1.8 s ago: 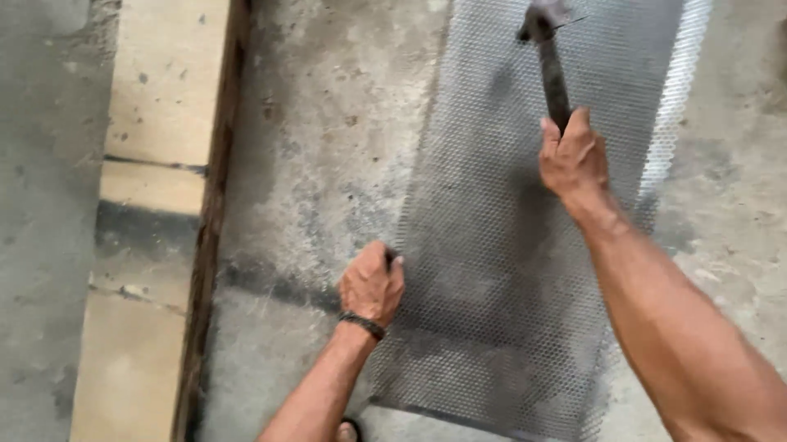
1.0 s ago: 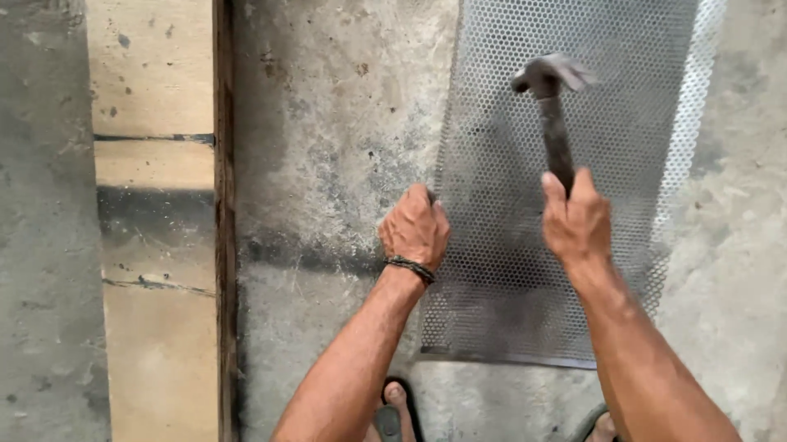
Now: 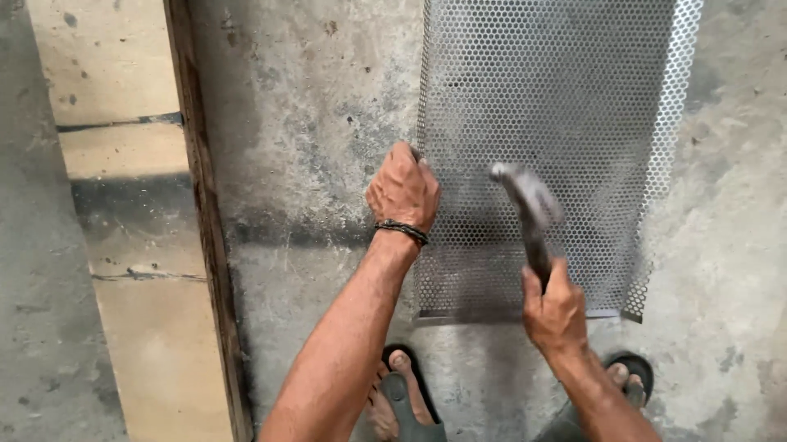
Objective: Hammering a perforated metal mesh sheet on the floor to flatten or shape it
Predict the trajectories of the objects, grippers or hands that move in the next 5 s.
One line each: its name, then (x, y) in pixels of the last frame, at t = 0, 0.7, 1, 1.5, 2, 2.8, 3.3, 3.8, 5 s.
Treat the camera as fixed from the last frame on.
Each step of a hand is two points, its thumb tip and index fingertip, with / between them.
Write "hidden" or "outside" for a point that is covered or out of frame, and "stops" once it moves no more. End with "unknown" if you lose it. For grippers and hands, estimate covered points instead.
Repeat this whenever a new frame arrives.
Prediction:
perforated metal mesh sheet: (547, 141) (550, 164) (550, 164) (542, 161) (550, 146) (549, 117) (555, 123) (572, 130) (577, 139)
claw hammer: (534, 227) (522, 323) (511, 365) (534, 285) (553, 153) (599, 2) (585, 104) (593, 115) (599, 119)
left hand: (421, 164)/(413, 165) (417, 166)/(414, 168) (416, 165)/(412, 169) (412, 163)/(411, 167) (417, 162)/(411, 163) (413, 155)/(411, 158) (418, 155)/(414, 154) (439, 143)/(434, 148) (451, 144)/(441, 146)
right hand: (527, 268)/(540, 271) (529, 367)/(539, 356) (531, 405)/(538, 388) (541, 328)/(552, 330) (545, 207)/(560, 218) (581, 47)/(590, 67) (578, 155)/(588, 174) (588, 163)/(597, 175) (585, 166)/(596, 180)

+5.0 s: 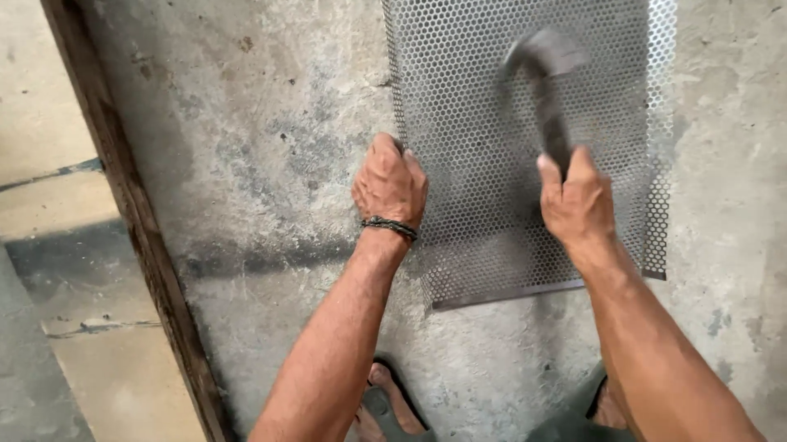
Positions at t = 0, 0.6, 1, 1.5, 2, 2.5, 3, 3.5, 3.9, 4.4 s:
perforated metal mesh sheet: (531, 129) (531, 140) (531, 137) (536, 29) outside outside hidden outside outside hidden
claw hammer: (550, 104) (560, 210) (543, 280) (738, 243) outside outside outside hidden hidden hidden
left hand: (405, 153)/(396, 156) (402, 153)/(396, 154) (399, 149)/(394, 153) (399, 111)/(383, 109) unknown
right hand: (544, 155)/(559, 167) (553, 261)/(566, 268) (548, 327)/(558, 327) (719, 320)/(723, 307) unknown

